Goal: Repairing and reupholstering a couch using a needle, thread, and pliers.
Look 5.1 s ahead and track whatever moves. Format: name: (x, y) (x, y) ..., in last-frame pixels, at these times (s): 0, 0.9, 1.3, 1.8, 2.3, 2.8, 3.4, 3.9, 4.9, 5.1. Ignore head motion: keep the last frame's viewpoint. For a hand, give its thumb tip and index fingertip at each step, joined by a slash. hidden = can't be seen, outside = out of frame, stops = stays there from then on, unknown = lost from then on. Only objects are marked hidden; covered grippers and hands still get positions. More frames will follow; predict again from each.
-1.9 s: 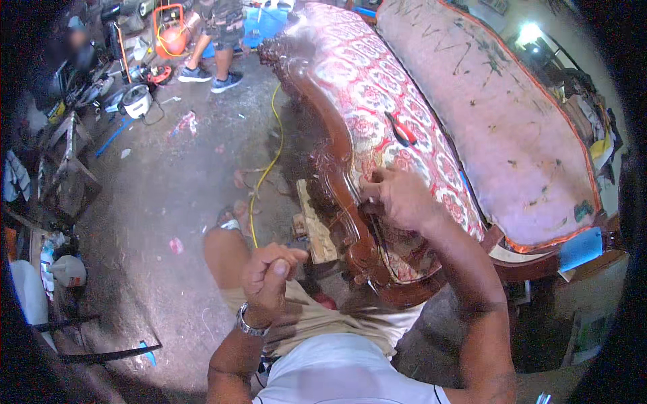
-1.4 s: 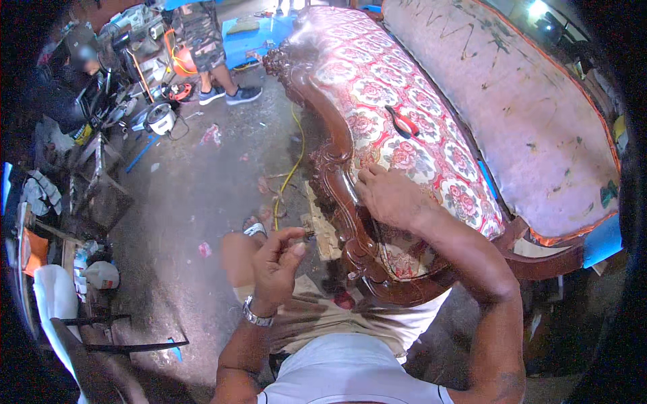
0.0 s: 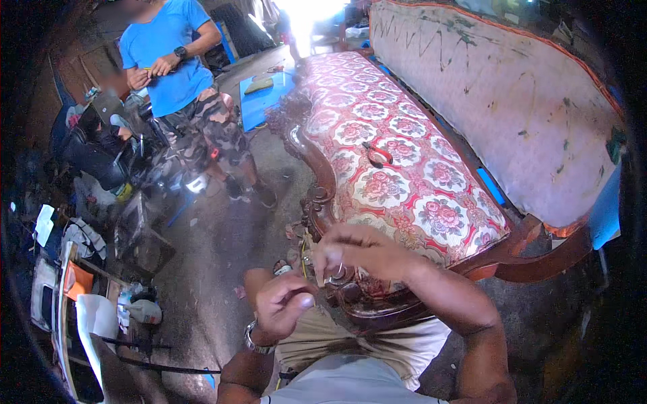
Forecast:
metal sewing needle: (315, 283) (379, 272) (391, 280) (384, 191) (347, 205) (347, 210) (348, 211) (344, 212) (344, 217) (340, 216)
long orange-brown thread: (306, 265) (375, 307) (383, 301) (346, 292) (338, 246) (338, 249) (335, 247) (337, 248) (336, 249) (330, 246)
left hand: (314, 296)/(316, 291) (353, 339)/(362, 322) (356, 267)/(362, 249) (342, 271)/(341, 266) (337, 274)/(333, 266) (335, 277)/(332, 266) (329, 273)/(326, 260) (333, 275)/(332, 266) (334, 277)/(331, 267) (329, 273)/(325, 264)
right hand: (327, 267)/(318, 269) (381, 273)/(381, 275) (396, 270)/(404, 270) (385, 183)/(390, 182) (350, 204)/(354, 202) (352, 210)/(352, 206) (349, 208)/(357, 205) (349, 212)/(352, 203) (355, 211)/(358, 217) (344, 205)/(349, 209)

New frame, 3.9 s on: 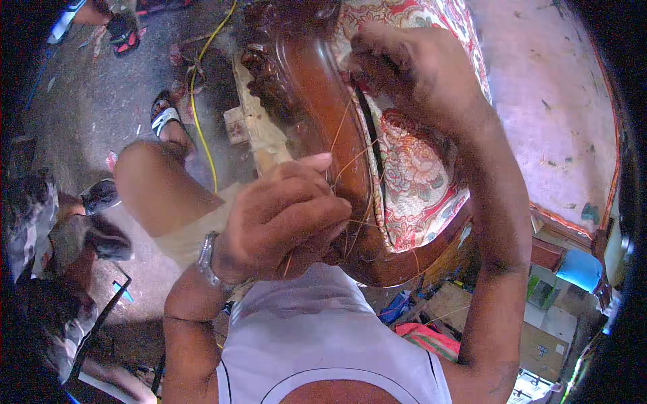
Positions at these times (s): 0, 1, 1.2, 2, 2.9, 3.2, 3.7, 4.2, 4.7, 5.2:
metal sewing needle: (350, 59) (346, 68) (341, 65) (339, 58) (377, 81) (379, 77) (380, 71) (380, 65) (368, 81) hidden
long orange-brown thread: (339, 146) (332, 144) (323, 139) (206, 141) (81, 282) (286, 108) (293, 95) (298, 96) (290, 116) (350, 174)
left hand: (335, 216)/(344, 205) (331, 214)/(336, 202) (321, 208)/(326, 197) (88, 233)/(96, 206) unknown
right hand: (361, 64)/(376, 51) (381, 71)/(376, 82) (367, 50)/(364, 59) (365, 65)/(354, 43) (401, 84)/(390, 60) (402, 106)/(398, 74) (369, 109)/(365, 80) (392, 82)/(387, 60) (386, 107)/(379, 74) (389, 118)/(425, 41)

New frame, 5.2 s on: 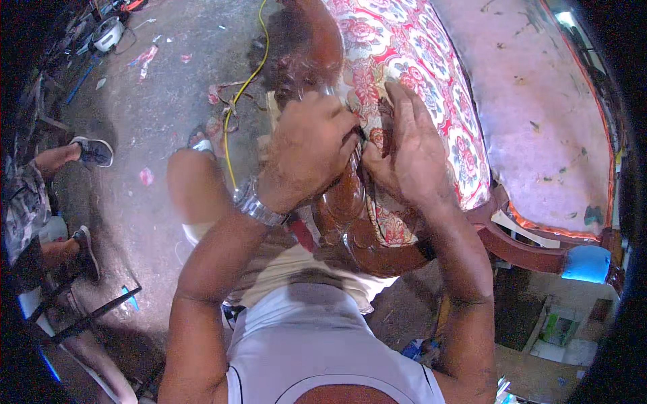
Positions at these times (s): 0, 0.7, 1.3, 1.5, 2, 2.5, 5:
long orange-brown thread: (349, 182) (351, 152) (330, 141) (328, 143) (339, 157) (340, 160) (414, 328)
left hand: (352, 140)/(352, 125) (332, 124)/(344, 111) (313, 76)/(315, 60) (323, 87)/(329, 70) (350, 108)/(347, 95) (344, 103)/(342, 95) (356, 272)/(368, 260)
right hand: (378, 141)/(395, 80) (382, 139)/(379, 106) (377, 132)/(373, 122) (369, 135)/(369, 122) (393, 133)/(394, 116) (383, 138)/(387, 114) unknown

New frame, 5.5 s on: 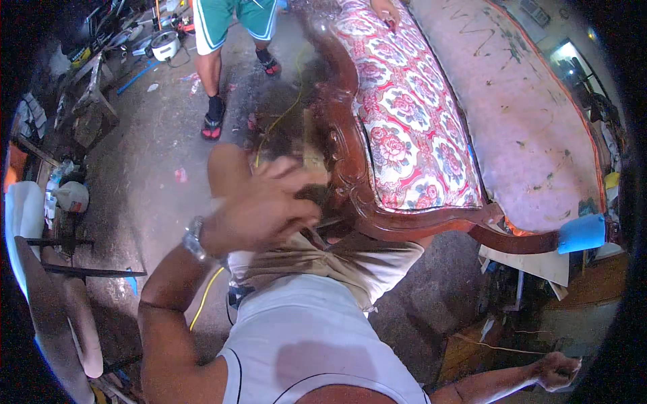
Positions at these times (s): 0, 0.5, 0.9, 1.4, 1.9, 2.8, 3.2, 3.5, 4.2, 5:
metal sewing needle: (579, 360) hidden hidden hidden (405, 105) (370, 120) (367, 118) (366, 122) (371, 118) hidden
long orange-brown thread: (485, 345) hidden hidden hidden (411, 285) hidden hidden hidden hidden hidden
left hand: (304, 221)/(308, 213) (389, 247)/(384, 245) (395, 274)/(376, 274) (444, 251)/(445, 230) (469, 259)/(480, 238) (463, 280)/(478, 258) (462, 275)/(474, 253) (461, 279)/(475, 254) (456, 274)/(470, 246) (224, 135)/(252, 135)

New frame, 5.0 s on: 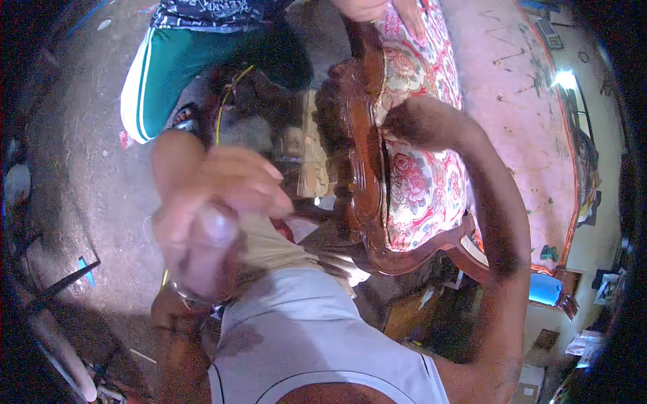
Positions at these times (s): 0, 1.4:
right hand: (392, 135)/(393, 131) (385, 149)/(383, 133)

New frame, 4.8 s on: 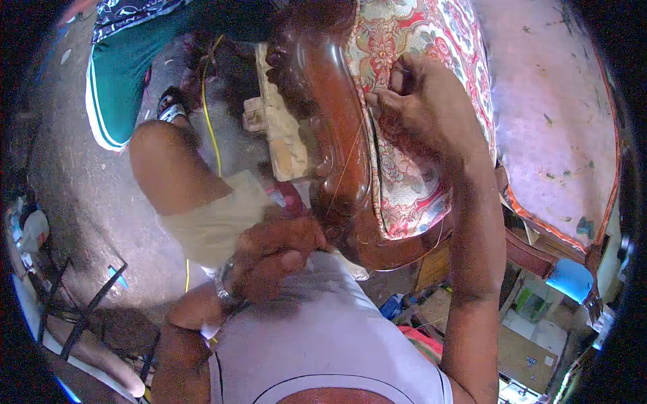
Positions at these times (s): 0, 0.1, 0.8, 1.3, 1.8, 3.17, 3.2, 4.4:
metal sewing needle: (370, 96) (367, 95) (372, 81) (446, 83) (406, 92) (365, 82) stops
long orange-brown thread: (342, 177) (343, 171) (340, 180) (388, 240) (424, 261) (425, 239) (425, 240) (416, 244)
left hand: (302, 256)/(295, 261) (299, 262)/(290, 264) (310, 263)/(309, 259) (372, 301)/(371, 294) (402, 287)/(408, 272) (404, 300)/(408, 282) stops
right hand: (377, 89)/(403, 90) (376, 91)/(404, 90) (375, 79)/(403, 83) (456, 90)/(451, 87) (435, 116)/(416, 95) (374, 79)/(379, 78) (375, 79)/(379, 78) (374, 93)/(373, 83)

